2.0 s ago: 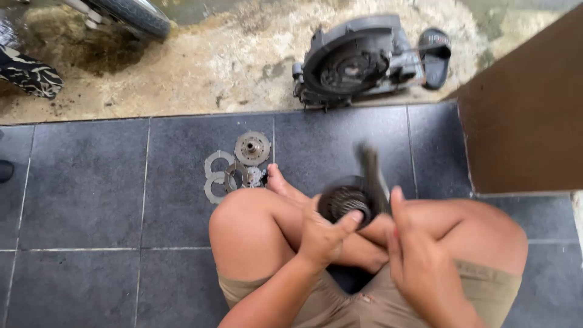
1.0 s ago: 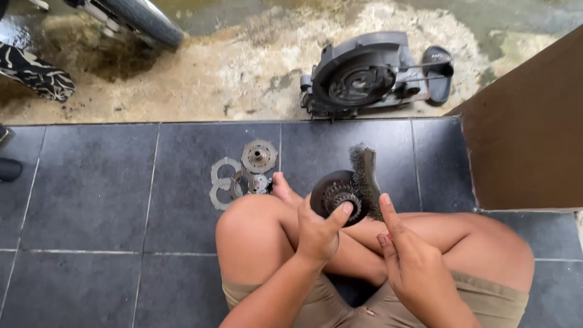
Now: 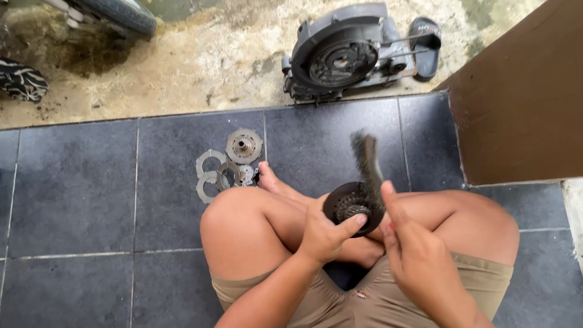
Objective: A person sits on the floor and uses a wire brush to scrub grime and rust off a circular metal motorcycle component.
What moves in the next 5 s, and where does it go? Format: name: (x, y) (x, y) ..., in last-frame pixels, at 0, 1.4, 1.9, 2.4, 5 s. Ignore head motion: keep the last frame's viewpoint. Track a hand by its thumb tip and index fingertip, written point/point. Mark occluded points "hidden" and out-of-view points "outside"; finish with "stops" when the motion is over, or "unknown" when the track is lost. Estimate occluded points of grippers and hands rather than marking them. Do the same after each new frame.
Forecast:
round dark metal disc with gear hub: (353, 209) (353, 214) (353, 220) (359, 230) (350, 209)
wire brush with red handle: (375, 182) (362, 218) (365, 227) (366, 232) (371, 223)
left hand: (360, 220)/(360, 197) (369, 194)/(359, 195) (371, 210)/(358, 211) (372, 212)/(361, 209) (362, 202)/(354, 185)

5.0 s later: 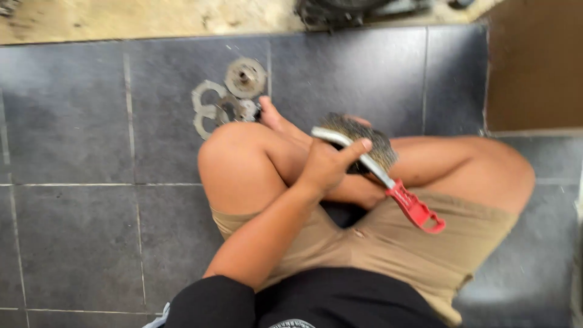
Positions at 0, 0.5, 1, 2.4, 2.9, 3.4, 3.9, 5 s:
round dark metal disc with gear hub: (355, 155) (363, 142) (339, 140) (318, 123) (344, 146) (319, 143) (346, 159) (344, 140)
wire brush with red handle: (378, 170) (377, 151) (368, 133) (370, 142) (379, 133) (357, 147) (358, 134) (379, 130)
left hand: (370, 148)/(361, 126) (356, 116)/(345, 115) (318, 132)/(329, 103) (295, 118)/(300, 75) (321, 151)/(310, 100) (289, 138)/(293, 109) (325, 147)/(358, 111) (345, 152)/(339, 125)

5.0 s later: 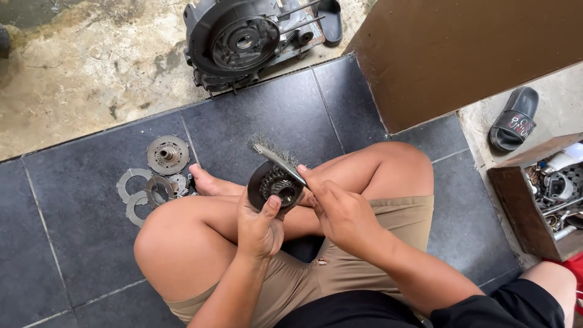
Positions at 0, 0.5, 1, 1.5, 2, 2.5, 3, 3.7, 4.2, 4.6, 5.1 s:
round dark metal disc with gear hub: (275, 188) (275, 190) (254, 183) (255, 186) (262, 185) (256, 185) (261, 187) (278, 192) (276, 194) (265, 190) (268, 192)
wire brush with red handle: (293, 171) (298, 169) (284, 173) (287, 184) (286, 170) (288, 182) (296, 174) (312, 171) (305, 184) (299, 184) (316, 200)
left hand: (278, 197)/(267, 176) (281, 195)/(259, 177) (266, 194)/(237, 170) (272, 194)/(250, 175) (273, 193)/(258, 179) (265, 191)/(254, 177) (270, 196)/(258, 185) (282, 201)/(275, 175) (285, 205)/(277, 178) (272, 201)/(267, 182) (285, 201)/(271, 186)
right hand: (310, 196)/(297, 168) (311, 203)/(300, 174) (306, 204)/(293, 169) (310, 214)/(291, 183) (307, 209)/(291, 177) (306, 214)/(294, 178) (311, 209)/(301, 174) (326, 209)/(316, 170) (321, 220)/(313, 179) (316, 219)/(308, 181) (321, 227)/(321, 192)

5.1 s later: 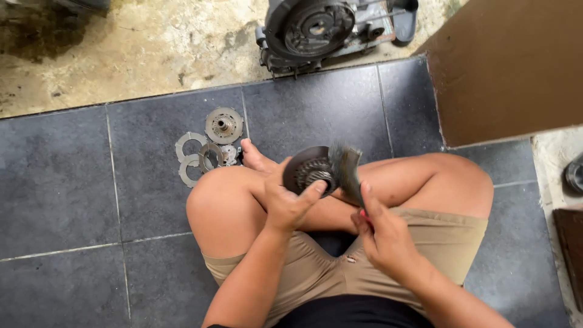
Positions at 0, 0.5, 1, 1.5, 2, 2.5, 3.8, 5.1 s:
round dark metal disc with gear hub: (312, 172) (318, 183) (314, 186) (321, 189) (320, 192) (336, 201) (332, 203) (323, 198)
wire brush with red handle: (356, 190) (352, 170) (361, 219) (338, 212) (342, 188) (361, 183) (350, 213) (341, 211)
left hand: (326, 184)/(315, 167) (301, 161)/(323, 148) (296, 170)/(324, 158) (312, 177)/(329, 183) (308, 177)/(320, 182) (325, 185)/(338, 191) (327, 185)/(336, 191) (320, 186)/(328, 192)
right hand: (356, 218)/(363, 182) (334, 199)/(328, 196) (368, 192)/(366, 145) (342, 219)/(336, 144) (344, 193)/(354, 123) (366, 187)/(373, 141) (352, 188)/(356, 130) (339, 193)/(347, 131)

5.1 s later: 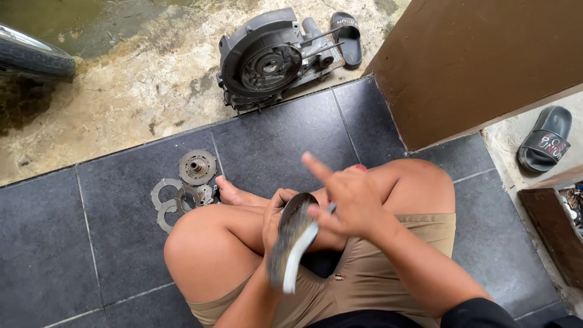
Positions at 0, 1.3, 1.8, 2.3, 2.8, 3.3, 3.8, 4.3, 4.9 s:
round dark metal disc with gear hub: (298, 219) (295, 202) (297, 205) (301, 206) (286, 207) (284, 201) (296, 213) (299, 226) (320, 226)
wire brush with red handle: (312, 228) (304, 206) (308, 210) (311, 212) (295, 211) (305, 191) (315, 205) (321, 220) (338, 220)
left hand: (293, 208)/(302, 213) (284, 200)/(278, 175) (289, 203)/(282, 177) (293, 206)/(289, 179) (274, 206)/(269, 176) (234, 213)/(236, 174) (264, 197)/(290, 191) (290, 210)/(307, 209) (319, 202)/(327, 205)

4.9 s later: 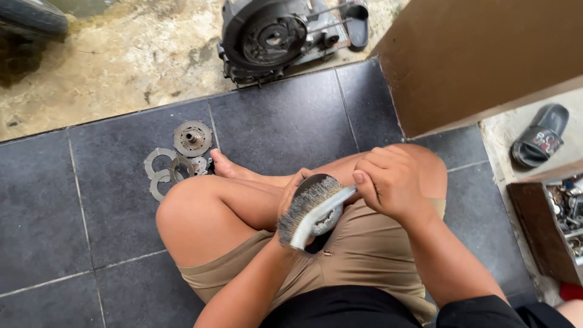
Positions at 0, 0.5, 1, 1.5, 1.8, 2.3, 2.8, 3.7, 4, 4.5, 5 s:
round dark metal disc with gear hub: (317, 204) (319, 199) (316, 199) (323, 201) (345, 224) (363, 239) (360, 231) (358, 187) (353, 185) (349, 192) (349, 188)
wire brush with red handle: (337, 198) (336, 211) (335, 216) (334, 221) (356, 242) (378, 251) (406, 224) (367, 197) (353, 206) (367, 186) (379, 179)
left hand: (318, 179)/(326, 184) (326, 187)/(333, 192) (331, 190)/(338, 196) (334, 193)/(344, 198) (357, 212)/(367, 219) (367, 222)/(378, 229) (360, 195)/(379, 198) (358, 169)/(370, 176) (374, 210)/(367, 178) (348, 167)/(362, 180) (367, 184)/(361, 178)
right hand: (358, 176)/(364, 179) (355, 184)/(365, 184) (346, 191)/(357, 189) (340, 209)/(362, 196) (371, 221)/(385, 224) (408, 228)/(411, 236) (435, 202)/(443, 208) (392, 171)/(401, 184) (375, 177)/(383, 188) (398, 167)/(406, 179) (410, 156)/(412, 173)

